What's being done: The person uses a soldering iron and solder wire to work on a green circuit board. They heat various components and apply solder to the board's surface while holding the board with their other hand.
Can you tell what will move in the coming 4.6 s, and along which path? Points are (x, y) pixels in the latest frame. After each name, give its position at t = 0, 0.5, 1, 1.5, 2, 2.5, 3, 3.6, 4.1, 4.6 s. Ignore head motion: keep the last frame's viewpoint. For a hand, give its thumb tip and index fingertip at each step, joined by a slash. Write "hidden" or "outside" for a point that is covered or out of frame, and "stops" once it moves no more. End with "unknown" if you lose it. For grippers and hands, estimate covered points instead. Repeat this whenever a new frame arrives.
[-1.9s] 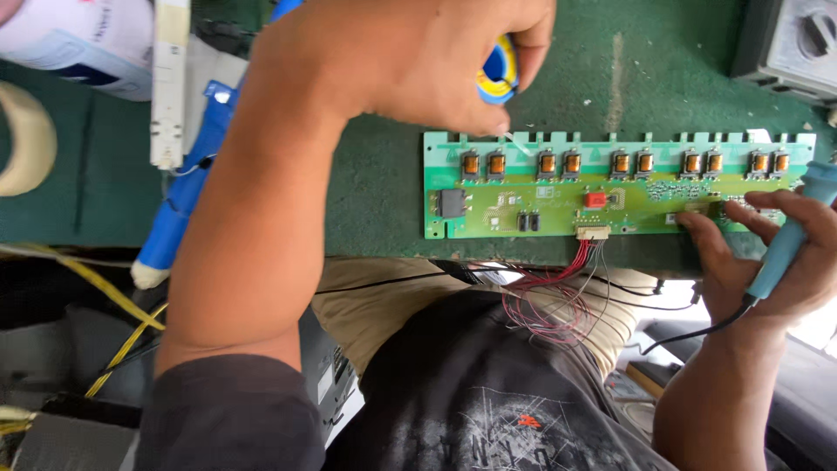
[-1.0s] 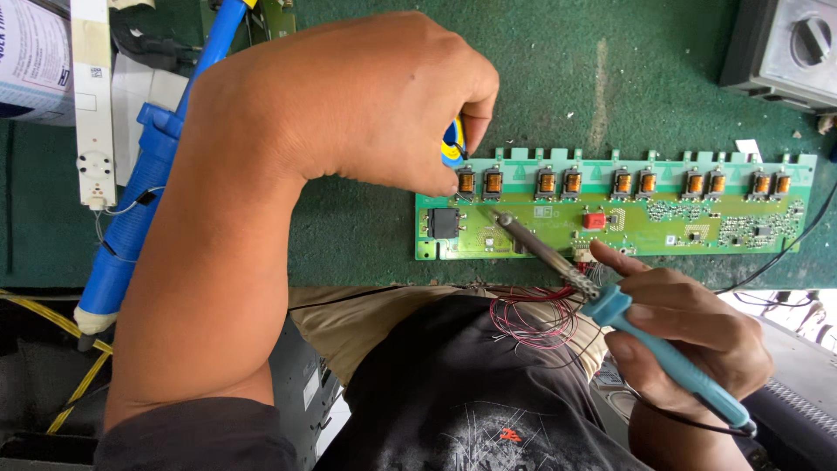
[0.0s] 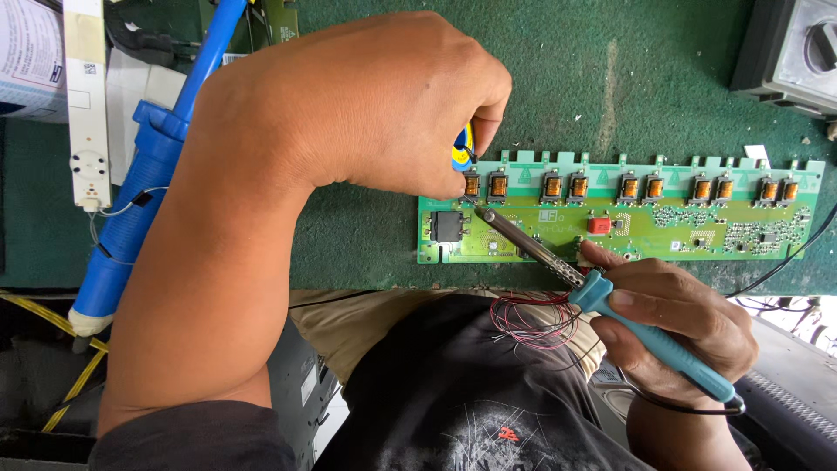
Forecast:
light blue soldering iron: (598, 294) (600, 294) (591, 291) (592, 274) (600, 289) (599, 287) (670, 296) stops
blue and yellow solder wire spool: (462, 149) (453, 72) (525, 37) (656, 69) stops
black tweezers: hidden hidden hidden hidden hidden outside (527, 168) (500, 173) (515, 188) (544, 195)
left hand: (434, 169)/(460, 155) (457, 124)/(465, 72) (548, 93)/(555, 1) (213, 33)/(216, 13) (286, 10)/outside outside (565, 193)/(567, 176) (479, 182)/(505, 149) (508, 178)/(541, 198) (504, 184)/(529, 194)
right hand: (603, 328)/(623, 306) (603, 324)/(617, 303) (593, 321)/(610, 300) (595, 296)/(614, 278) (596, 308)/(618, 294) (599, 306)/(613, 285) (669, 316)/(692, 303) (669, 314)/(694, 300) (670, 314)/(695, 302) (673, 314)/(702, 301)

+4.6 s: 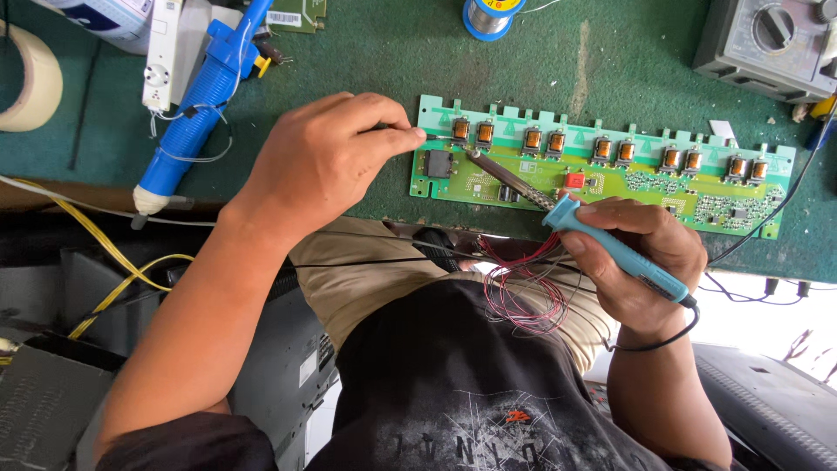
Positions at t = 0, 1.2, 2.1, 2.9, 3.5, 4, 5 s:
black tweezers: (429, 136) (421, 127) (415, 129) (444, 135) (446, 134) (450, 132) (436, 118)
left hand: (394, 131)/(415, 136) (406, 121)/(425, 128) (427, 127)/(423, 138) (403, 120)/(427, 132) (407, 123)/(431, 132) (410, 122)/(431, 130) (424, 116)/(418, 113)

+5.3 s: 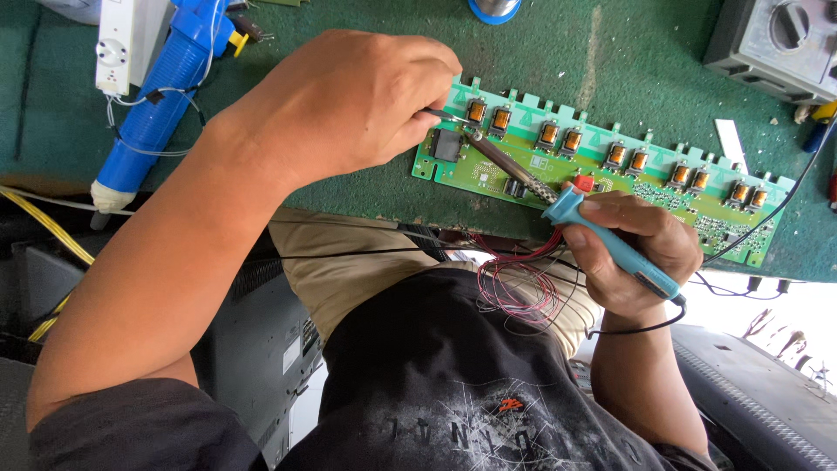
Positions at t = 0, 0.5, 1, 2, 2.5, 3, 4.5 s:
left hand: (425, 113)/(418, 112) (431, 118)/(429, 111) (441, 113)/(433, 114) (436, 117)/(449, 97) (434, 114)/(444, 101) stops

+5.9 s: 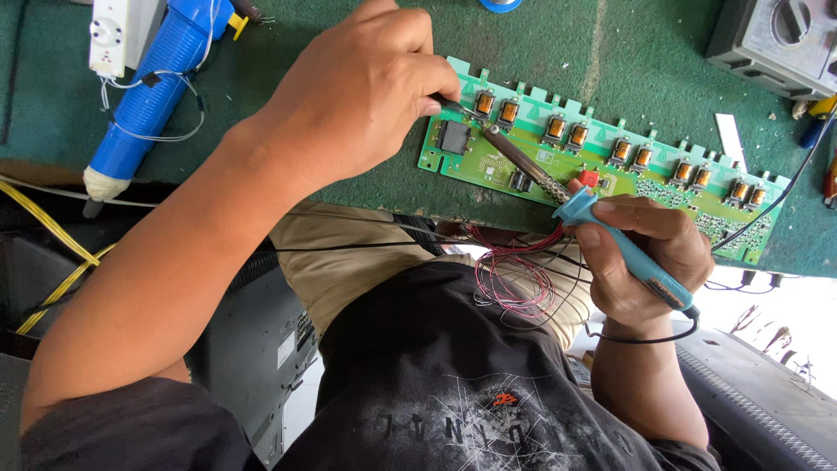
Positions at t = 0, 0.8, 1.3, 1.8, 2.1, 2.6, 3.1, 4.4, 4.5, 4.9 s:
black tweezers: (446, 102) (460, 105) (459, 105) (459, 103) (458, 101) (467, 107) stops
left hand: (439, 103)/(449, 89) (429, 105)/(455, 77) (429, 100)/(451, 77) (436, 99)/(449, 90) (443, 104)/(452, 89) (436, 101)/(453, 97) (444, 111)/(458, 102) (438, 105)/(453, 107) stops

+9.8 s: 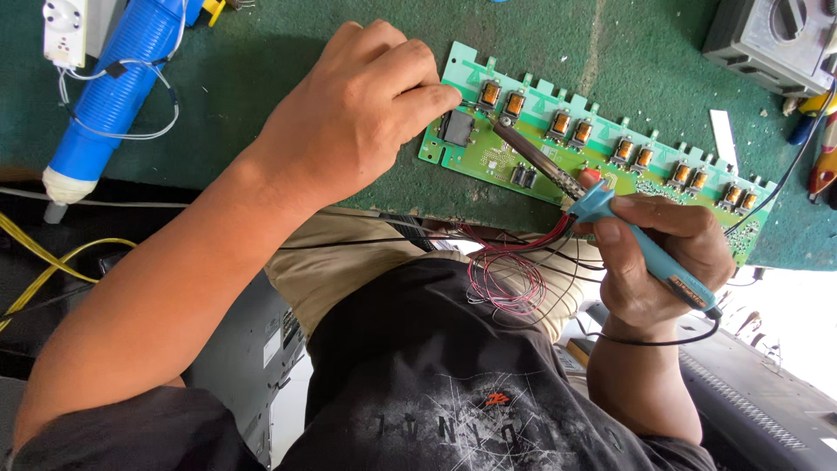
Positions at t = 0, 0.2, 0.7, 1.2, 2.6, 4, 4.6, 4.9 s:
black tweezers: (466, 103) (466, 103) (465, 108) (464, 106) (467, 106) (466, 105) (465, 105) (449, 95)
left hand: (432, 100)/(449, 100) (431, 99)/(448, 99) (433, 100)/(448, 102) (433, 99)/(448, 100) (427, 95)/(450, 99) (431, 98)/(451, 99) (428, 79)/(429, 101) (419, 82)/(419, 87)
right hand: (607, 220)/(627, 213) (605, 220)/(624, 214) (606, 219)/(625, 212) (607, 222)/(626, 213) (602, 223)/(617, 213) (597, 215)/(611, 208) stops

